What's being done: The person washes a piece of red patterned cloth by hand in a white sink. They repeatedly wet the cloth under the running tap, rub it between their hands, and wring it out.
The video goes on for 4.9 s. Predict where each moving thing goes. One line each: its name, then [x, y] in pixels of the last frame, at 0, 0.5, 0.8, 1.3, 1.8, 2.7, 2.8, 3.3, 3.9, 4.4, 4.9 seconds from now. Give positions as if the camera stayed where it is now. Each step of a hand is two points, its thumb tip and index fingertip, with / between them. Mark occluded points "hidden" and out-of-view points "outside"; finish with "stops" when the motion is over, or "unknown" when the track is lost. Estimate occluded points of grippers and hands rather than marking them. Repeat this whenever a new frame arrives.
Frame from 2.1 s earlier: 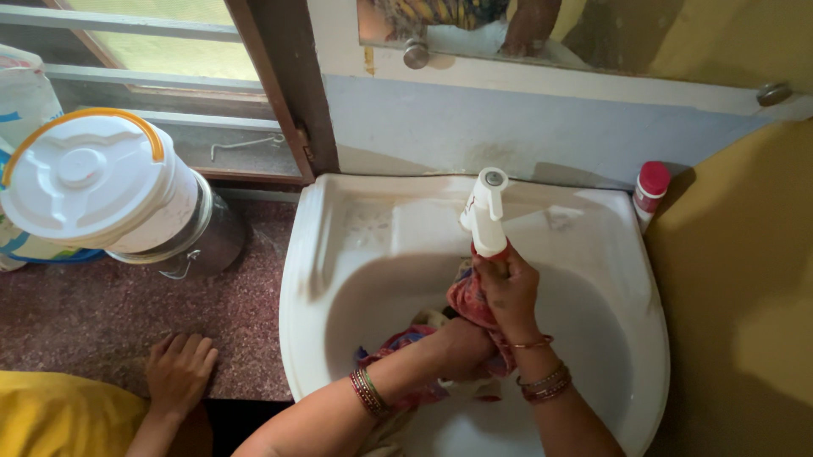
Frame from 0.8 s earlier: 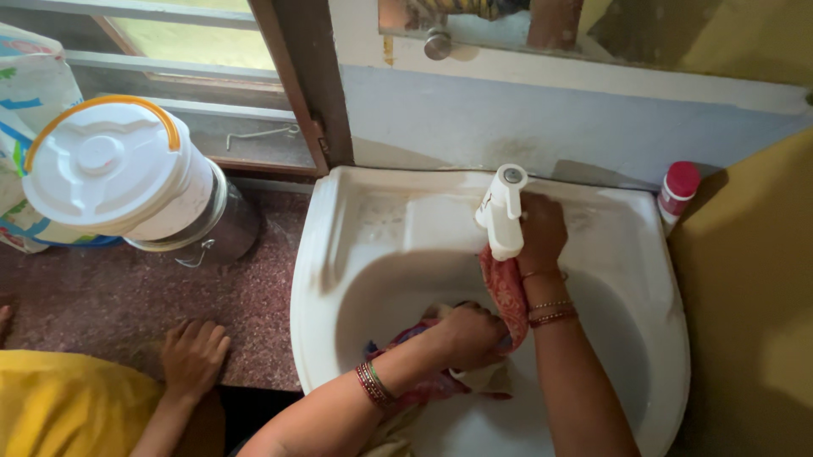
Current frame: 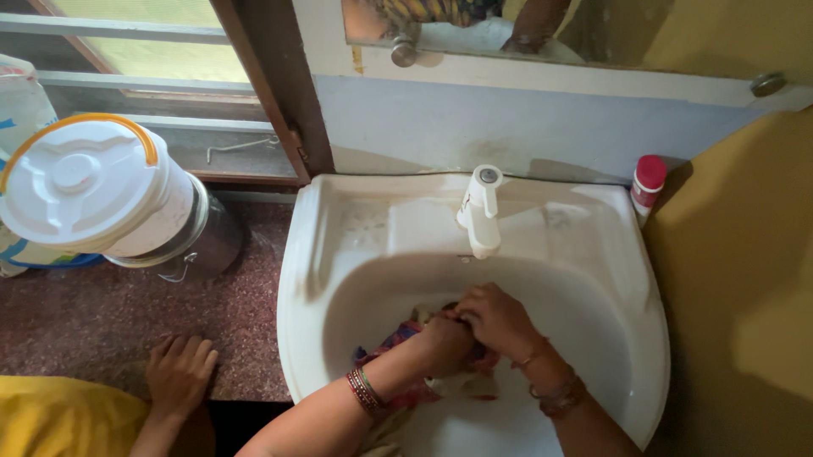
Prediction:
red patterned cloth: [445, 349] [490, 321] [495, 325] [486, 326] [498, 315] [487, 312] [486, 311] [413, 340] [434, 379] [412, 336] [487, 340]
left hand: [478, 364]/[476, 354] [483, 364]/[482, 350] [491, 368]/[489, 351] [487, 365]/[486, 353] [495, 358]/[498, 338] [492, 360]/[497, 347] [489, 359]/[490, 348] [493, 355]/[511, 336] [483, 343]/[489, 332] [497, 352]/[507, 337] [470, 356]/[469, 345]
right hand: [466, 313]/[459, 309] [500, 249]/[504, 229] [470, 248]/[476, 226] [485, 273]/[479, 261] [483, 190]/[479, 172] [493, 216]/[479, 208] [485, 225]/[476, 215] [434, 283]/[430, 256] [441, 237]/[453, 211] [451, 262]/[448, 231] [495, 298]/[497, 291]

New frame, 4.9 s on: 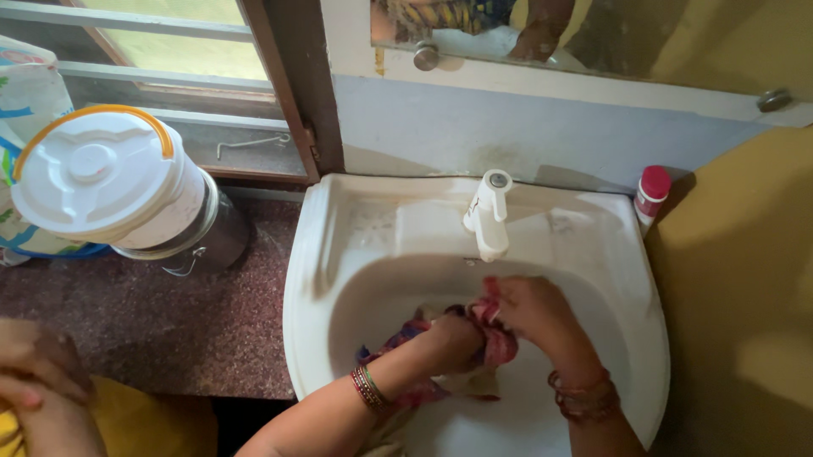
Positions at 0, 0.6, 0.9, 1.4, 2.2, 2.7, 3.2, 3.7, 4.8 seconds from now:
red patterned cloth: [489, 340] [493, 322] [490, 322] [475, 310] [482, 314] [469, 305] [502, 315] [507, 312] [455, 356]
left hand: [471, 356]/[470, 345] [483, 359]/[477, 351] [481, 363]/[479, 353] [501, 357]/[500, 346] [499, 353]/[506, 350] [493, 356]/[498, 346] [495, 354]/[505, 333] [489, 355]/[485, 345] [481, 363]/[490, 358]
right hand: [500, 298]/[501, 292] [470, 249]/[478, 221] [472, 255]/[483, 218] [486, 279]/[490, 238] [493, 270]/[495, 241] [481, 275]/[492, 238] [498, 186]/[499, 171] [495, 203]/[494, 193] [471, 313]/[457, 301]

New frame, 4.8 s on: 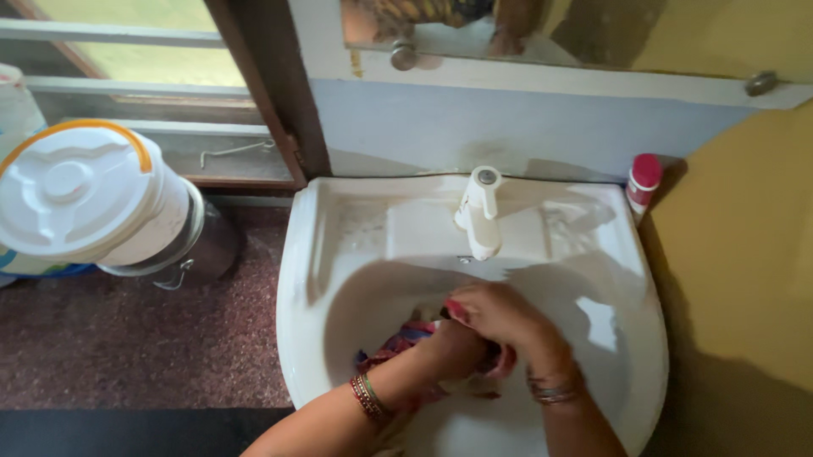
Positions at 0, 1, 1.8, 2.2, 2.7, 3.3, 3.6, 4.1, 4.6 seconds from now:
red patterned cloth: [451, 355] [486, 324] [476, 315] [475, 313] [472, 315] [485, 318] [478, 319] [472, 334] [489, 298]
left hand: [477, 361]/[486, 355] [481, 357]/[490, 346] [479, 352]/[491, 341] [480, 352]/[494, 340] [493, 325]/[507, 295] [479, 359]/[487, 342] [491, 346]/[502, 333] [486, 352]/[502, 346] [498, 342]/[506, 311]
right hand: [464, 312]/[449, 300] [469, 249]/[468, 218] [481, 267]/[483, 254] [509, 250]/[489, 242] [481, 259]/[470, 240] [501, 255]/[507, 246] [481, 246]/[495, 212] [462, 287]/[464, 284] [501, 172]/[529, 134]

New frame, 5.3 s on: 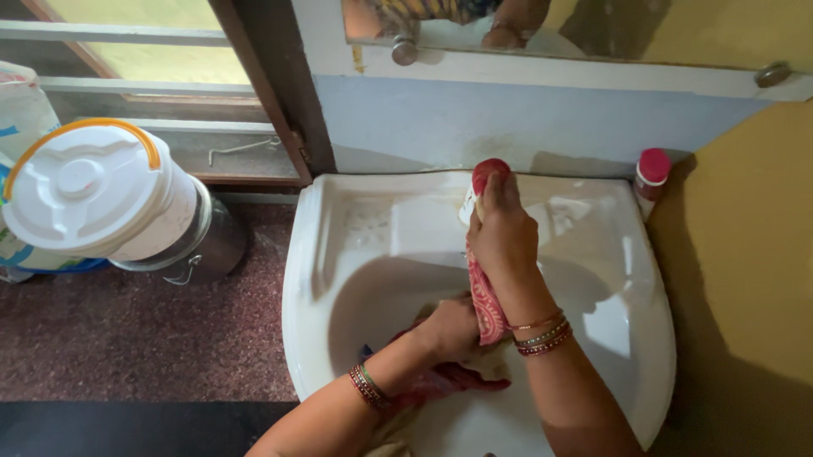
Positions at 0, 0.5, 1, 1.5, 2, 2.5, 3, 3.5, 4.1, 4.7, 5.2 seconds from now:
red patterned cloth: [488, 315] [483, 344] [505, 304] [489, 320] [486, 331] [492, 298] [471, 329] [474, 306] [516, 302] [482, 298] [473, 307]
left hand: [498, 346]/[510, 313] [493, 350]/[490, 336] [507, 347]/[515, 323] [493, 353]/[505, 334] [496, 365]/[513, 341] [480, 299]/[483, 268] [476, 314]/[476, 275] [474, 318]/[467, 274] [476, 335]/[464, 290] [469, 322]/[463, 282] [463, 324]/[461, 286]
right hand: [477, 206]/[494, 175] [477, 272]/[489, 238] [565, 230]/[565, 210] [466, 260]/[474, 209] [478, 271]/[506, 230] [579, 267]/[609, 226] [481, 251]/[479, 221] [532, 271]/[532, 248] [669, 225]/[684, 213] [464, 173]/[468, 164] [476, 208]/[481, 194]

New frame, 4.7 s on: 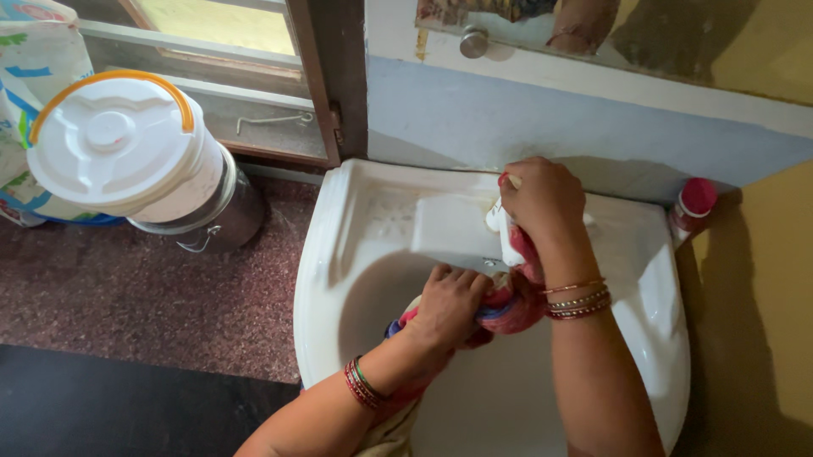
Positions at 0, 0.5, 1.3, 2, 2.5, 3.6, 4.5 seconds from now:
red patterned cloth: [503, 310] [492, 318] [473, 336] [493, 327] [493, 325] [490, 331] [485, 327]
left hand: [484, 330]/[484, 290] [478, 332]/[481, 293] [483, 315]/[484, 291] [474, 316]/[483, 294] [474, 323]/[484, 292] [474, 325]/[483, 297] [481, 328]/[480, 297]
right hand: [505, 181]/[508, 171] [512, 218]/[519, 205] [500, 299]/[504, 272] [494, 260]/[519, 224] [496, 254]/[517, 224] [549, 280]/[548, 267] [530, 248]/[507, 238]

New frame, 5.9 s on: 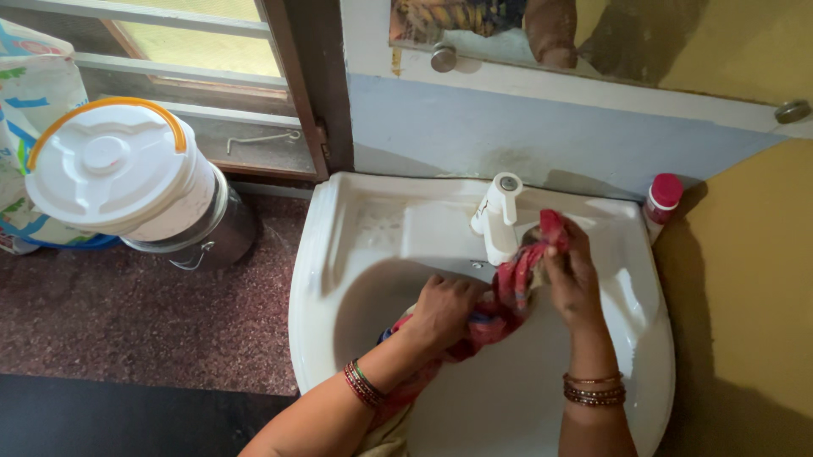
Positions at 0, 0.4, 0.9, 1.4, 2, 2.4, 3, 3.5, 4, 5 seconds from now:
red patterned cloth: [485, 320] [487, 322] [485, 322] [482, 327] [489, 321] [486, 322] [485, 322] [492, 319] [491, 318] [463, 351]
left hand: [468, 317]/[485, 290] [470, 325]/[473, 299] [471, 316]/[478, 290] [464, 322]/[469, 298] [465, 320]/[469, 301] [467, 326]/[469, 296] [469, 318]/[474, 298] [467, 327]/[474, 302] [475, 327]/[475, 301] [483, 310]/[488, 286]
right hand: [550, 248]/[555, 222] [524, 211]/[514, 193] [487, 219]/[493, 214] [495, 250]/[501, 229] [565, 255]/[581, 244] [488, 261]/[497, 229] [513, 273]/[518, 255] [501, 188]/[503, 168] [528, 166]/[516, 181] [451, 269]/[455, 256]

